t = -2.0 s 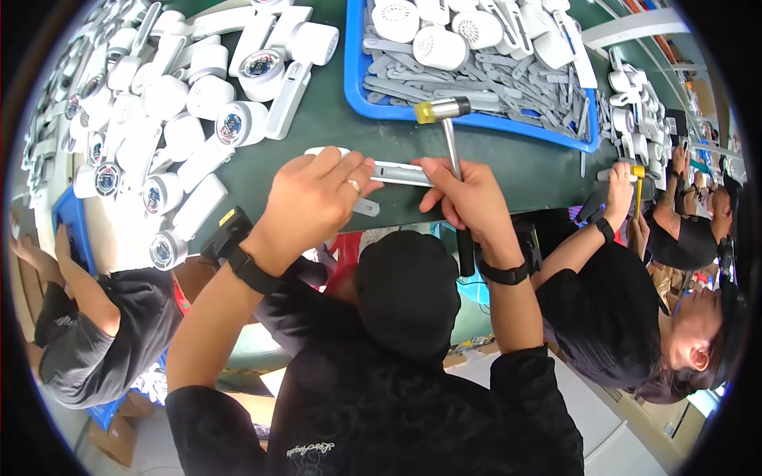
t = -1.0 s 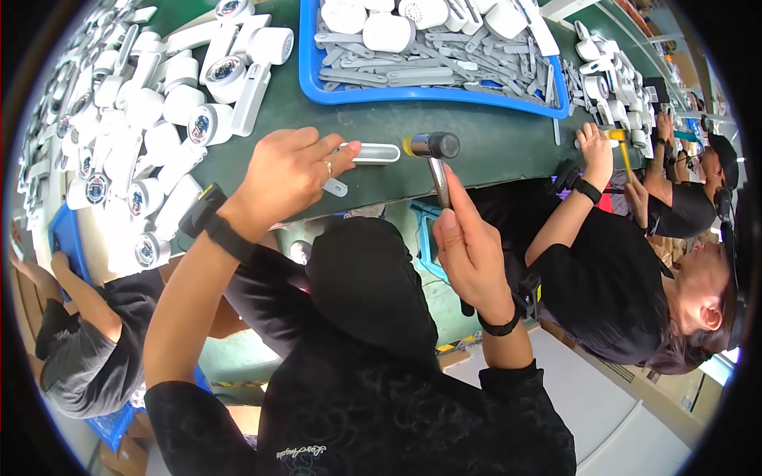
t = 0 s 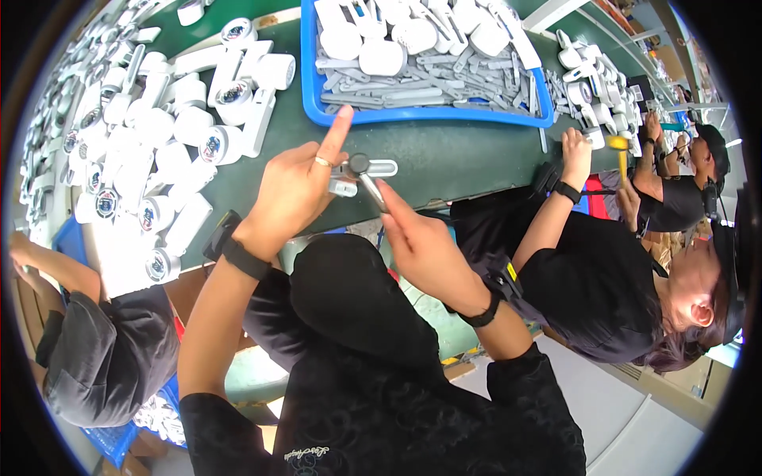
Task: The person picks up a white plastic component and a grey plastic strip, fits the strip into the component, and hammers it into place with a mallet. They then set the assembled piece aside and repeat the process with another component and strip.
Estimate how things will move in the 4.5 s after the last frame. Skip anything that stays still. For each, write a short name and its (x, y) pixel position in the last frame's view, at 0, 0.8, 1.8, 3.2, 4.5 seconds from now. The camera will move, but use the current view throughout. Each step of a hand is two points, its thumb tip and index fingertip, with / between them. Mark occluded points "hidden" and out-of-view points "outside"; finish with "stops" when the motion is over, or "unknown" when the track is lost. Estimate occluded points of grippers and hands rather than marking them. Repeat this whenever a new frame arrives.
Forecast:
mallet with metal shaft: (379, 200) (426, 158) (443, 131) (417, 152) (430, 197)
grey plastic strip: hidden (295, 156) (378, 137) (369, 166) (382, 163)
grey plastic strip: (341, 187) (286, 165) (251, 169) (333, 201) (347, 196)
left hand: (342, 177)/(344, 107) (309, 170)/(293, 141) (278, 151)/(300, 127) (341, 176)/(341, 155) (357, 172)/(372, 157)
right hand: (385, 220)/(384, 176) (405, 163)/(408, 158) (409, 140)/(407, 145) (395, 161)/(390, 157) (442, 208)/(425, 181)

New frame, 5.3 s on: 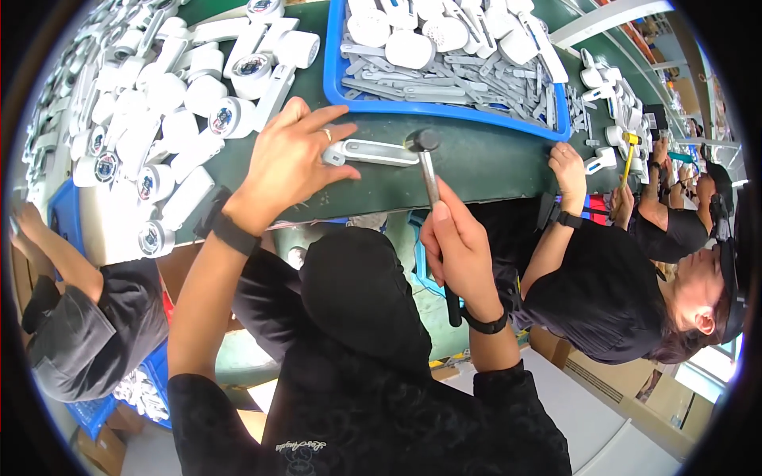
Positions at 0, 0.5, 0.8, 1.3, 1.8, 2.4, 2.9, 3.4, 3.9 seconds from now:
mallet with metal shaft: (433, 193) (431, 187) (457, 169) (447, 141) (431, 140) (439, 142) (455, 135) (443, 135) (441, 135)
white handheld fan body: (355, 151) (356, 147) (336, 147) (65, 111) hidden hidden hidden hidden hidden
white handheld fan body: (395, 7) (395, 7) (395, 7) (395, 7) (395, 7) outside (340, 46) (383, 123) (375, 142)
grey plastic strip: (381, 152) (382, 150) (367, 142) hidden hidden hidden hidden hidden hidden
grey plastic strip: (332, 156) (336, 157) (309, 160) hidden hidden hidden hidden (298, 230) (196, 247)
left hand: (353, 169)/(354, 131) (349, 164)/(350, 136) (322, 177)/(329, 133) (82, 94)/(68, 106) (72, 97)/(63, 107) (396, 15)/(355, 22) (336, 76)/(329, 109) (314, 201)/(291, 193) (213, 252)/(190, 229)
right hand: (434, 204)/(422, 174) (424, 202)/(409, 177) (463, 178)/(448, 155) (453, 149)/(439, 128) (434, 152)/(422, 132) (425, 158)/(425, 137) (436, 151)/(428, 129) (431, 169)/(416, 157) (440, 159)/(420, 158)

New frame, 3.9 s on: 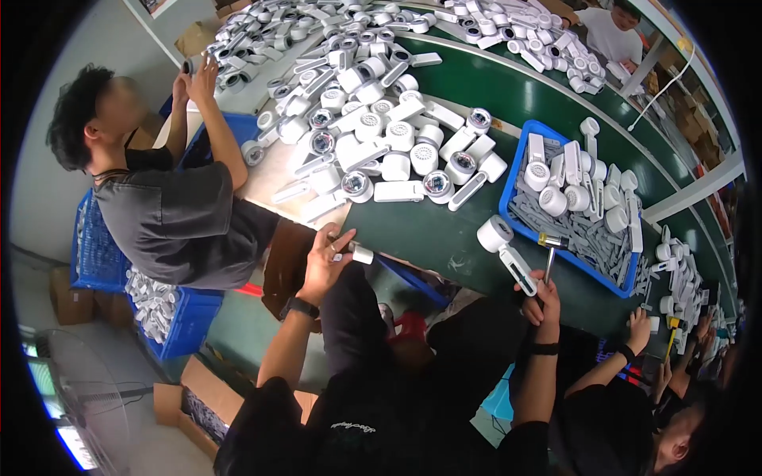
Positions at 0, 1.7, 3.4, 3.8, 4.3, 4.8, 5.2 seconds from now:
mallet with metal shaft: (549, 267) (543, 271) (547, 252) (551, 261) (537, 265) (545, 271) (527, 261)
white handheld fan body: (507, 253) (507, 247) (502, 255) (504, 254) (510, 243) (531, 228) (531, 228)
grey plastic strip: (345, 249) hidden (222, 277) (283, 262) (366, 242) (440, 224) (500, 246)
left hand: (353, 260)/(353, 233) (286, 67)/(303, 68) (201, 245)/(212, 245) (320, 198)/(341, 202) (468, 262)/(481, 226) (453, 211)/(478, 212) (505, 215)/(520, 196)
right hand: (542, 282)/(530, 276) (534, 285)/(528, 280) (548, 262)/(536, 252) (551, 271)/(537, 259) (527, 269)/(515, 268) (532, 274)/(522, 266) (507, 271)/(504, 266)

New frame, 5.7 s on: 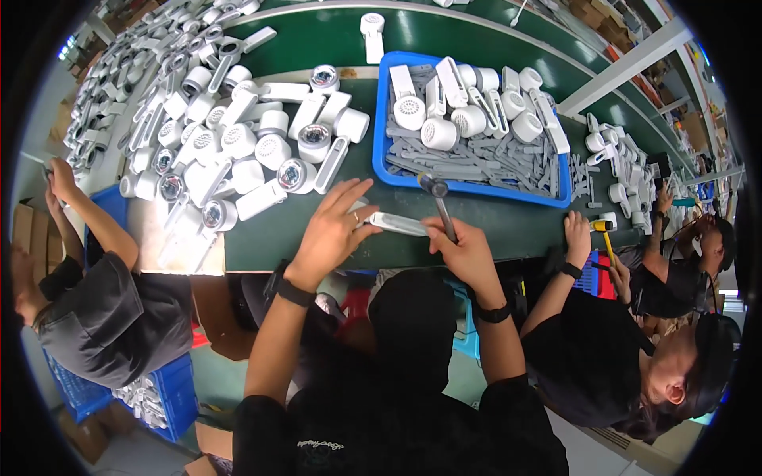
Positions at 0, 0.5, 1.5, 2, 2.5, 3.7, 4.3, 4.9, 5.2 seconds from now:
mallet with metal shaft: (446, 220) (439, 218) (440, 213) (463, 247) (446, 250) (455, 238) (431, 219) (454, 260) (449, 257)
white handheld fan body: (381, 220) (373, 212) (387, 210) (397, 214) (398, 215) (387, 222) stops
left hand: (375, 229)/(373, 208) (375, 228)/(375, 202) (379, 226)/(387, 209) (392, 228)/(402, 219) (393, 227)/(402, 220) (380, 226)/(393, 168) (393, 231)/(396, 215) stops
right hand: (431, 230)/(426, 226) (422, 226)/(413, 217) (422, 218)/(413, 217) (468, 255)/(460, 232) (452, 269)/(453, 237) (438, 257)/(442, 225) (410, 234)/(419, 222) (458, 273)/(444, 256) (452, 274)/(444, 251)

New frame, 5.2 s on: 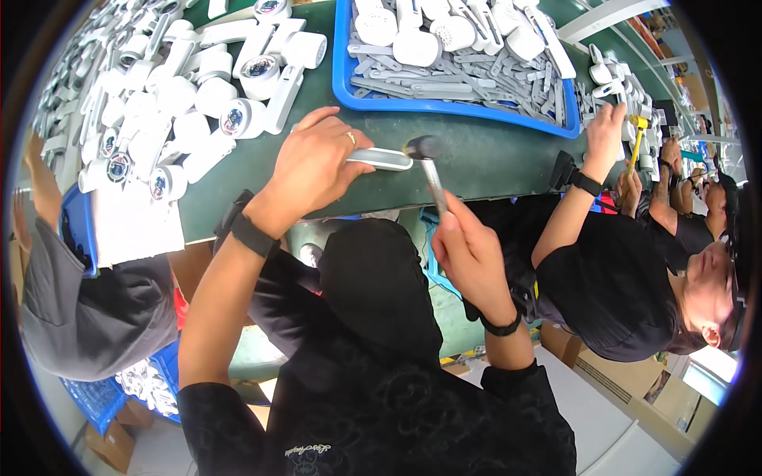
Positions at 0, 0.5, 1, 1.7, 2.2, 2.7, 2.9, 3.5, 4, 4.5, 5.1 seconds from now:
mallet with metal shaft: (437, 194) (393, 188) (390, 180) (415, 145) (476, 135) (478, 133) (482, 133) (482, 125) (484, 121) (496, 125) (488, 146)
grey plastic strip: hidden hidden hidden hidden hidden hidden hidden (363, 72) (276, 159) (340, 189) (440, 146)
left hand: (364, 166)/(362, 149) (360, 167)/(360, 148) (364, 162)/(357, 77) (327, 189)/(321, 119) (333, 132)/(320, 131) (383, 75)/(384, 66) (391, 60)/(392, 55) (328, 70)/(329, 63) (241, 170)/(240, 161) (309, 195)/(309, 183) (350, 148)/(345, 129)
right hand: (443, 216)/(431, 187) (409, 210)/(395, 179) (400, 195)/(387, 172) (397, 159)/(399, 151) (458, 144)/(453, 133) (462, 144)/(457, 134) (464, 143)/(458, 133) (462, 139)/(457, 134) (465, 129)/(457, 125) (477, 137)/(468, 132) (461, 152)/(451, 154)

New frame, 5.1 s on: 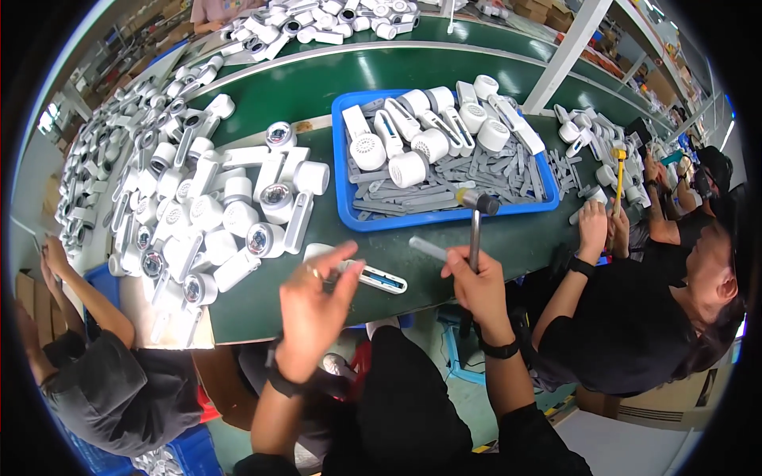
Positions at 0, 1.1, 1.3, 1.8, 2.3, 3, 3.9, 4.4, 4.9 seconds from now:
mallet with metal shaft: (475, 242) (489, 222) (487, 222) (456, 189) (439, 230) (426, 248) (427, 249) (426, 254) (434, 251)
grey plastic strip: (433, 251) (451, 225) (451, 224) (415, 200) (380, 261) (378, 270) (386, 274) (380, 274) (388, 273)
grey plastic strip: hidden hidden hidden (356, 156) (369, 191) stops
left hand: (356, 265)/(350, 249) (375, 190)/(371, 183) (397, 204)/(391, 196) (346, 170)/(347, 167) (366, 282)/(362, 249) (363, 282)/(349, 228) (366, 286)/(358, 270) (362, 287)/(357, 268) (381, 286)/(381, 266)
right hand: (452, 253)/(444, 256) (470, 229)/(459, 231) (470, 227)/(457, 230) (435, 197)/(428, 207) (409, 258)/(399, 254) (406, 268)/(397, 260) (410, 270)/(404, 266) (402, 266)/(392, 268) (424, 270)/(414, 259)

